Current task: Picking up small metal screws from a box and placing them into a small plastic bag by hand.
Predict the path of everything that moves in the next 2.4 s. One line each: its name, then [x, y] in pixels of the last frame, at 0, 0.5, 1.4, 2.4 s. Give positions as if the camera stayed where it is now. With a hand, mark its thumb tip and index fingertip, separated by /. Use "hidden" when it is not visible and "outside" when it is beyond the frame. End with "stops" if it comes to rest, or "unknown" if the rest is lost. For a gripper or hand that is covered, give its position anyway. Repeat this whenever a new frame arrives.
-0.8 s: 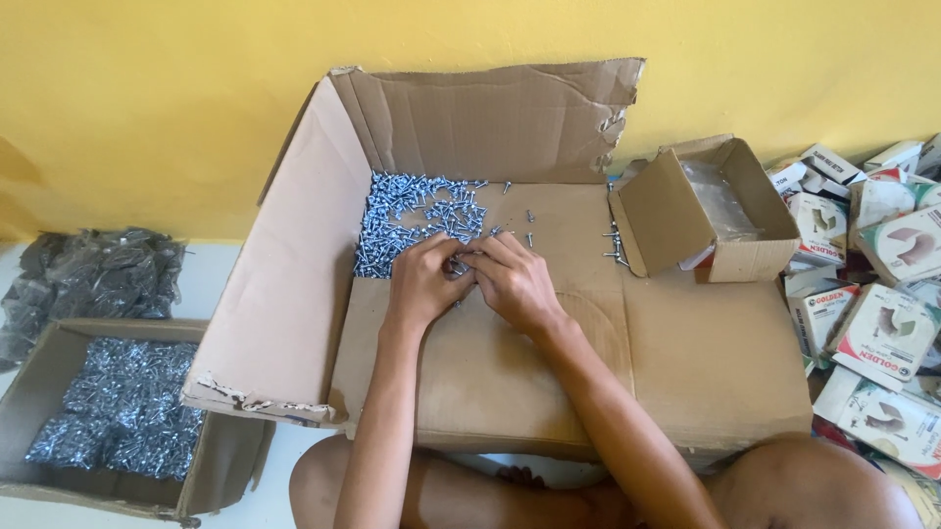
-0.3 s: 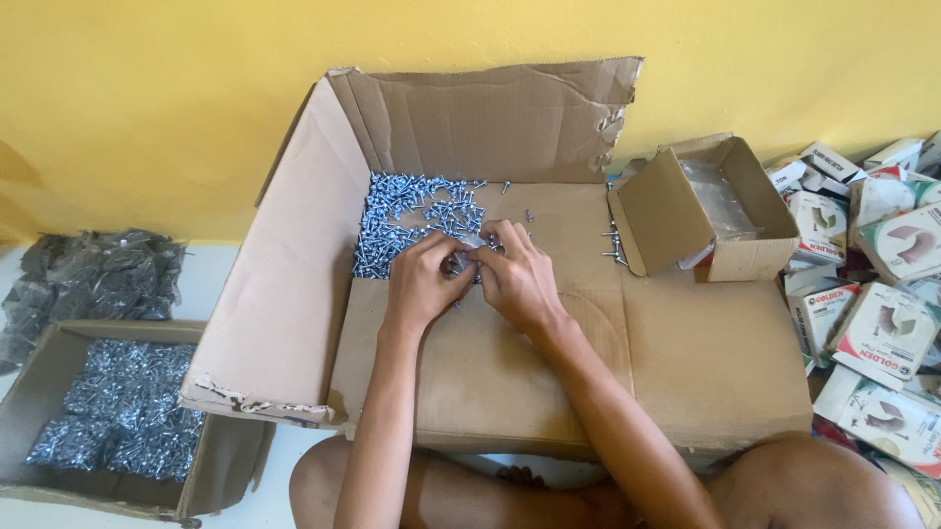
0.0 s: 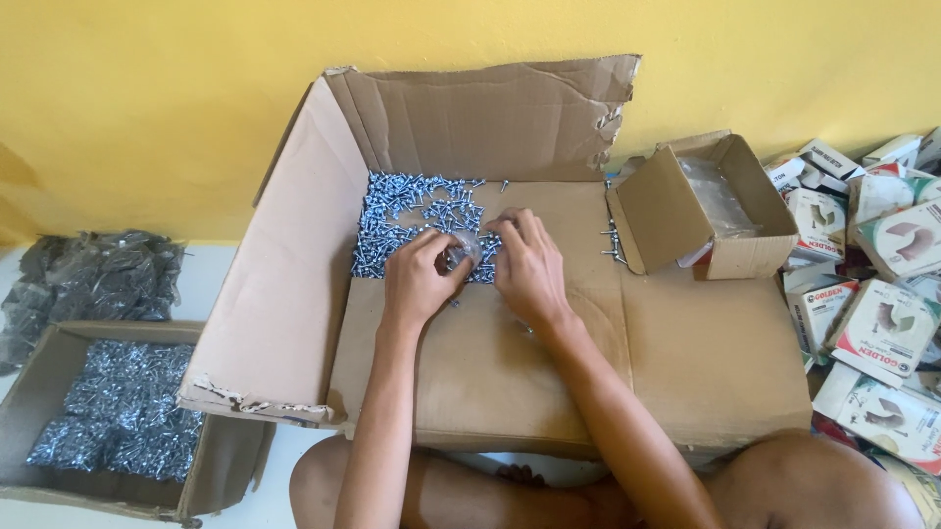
small clear plastic bag: [460, 251] [446, 238] [457, 251] [454, 263]
left hand: [472, 257]/[463, 250] [455, 246]/[442, 235] [468, 260]/[458, 248] [472, 264]/[462, 260]
right hand: [509, 246]/[488, 234] [465, 280]/[463, 248] [501, 249]/[493, 238] [468, 261]/[464, 261]

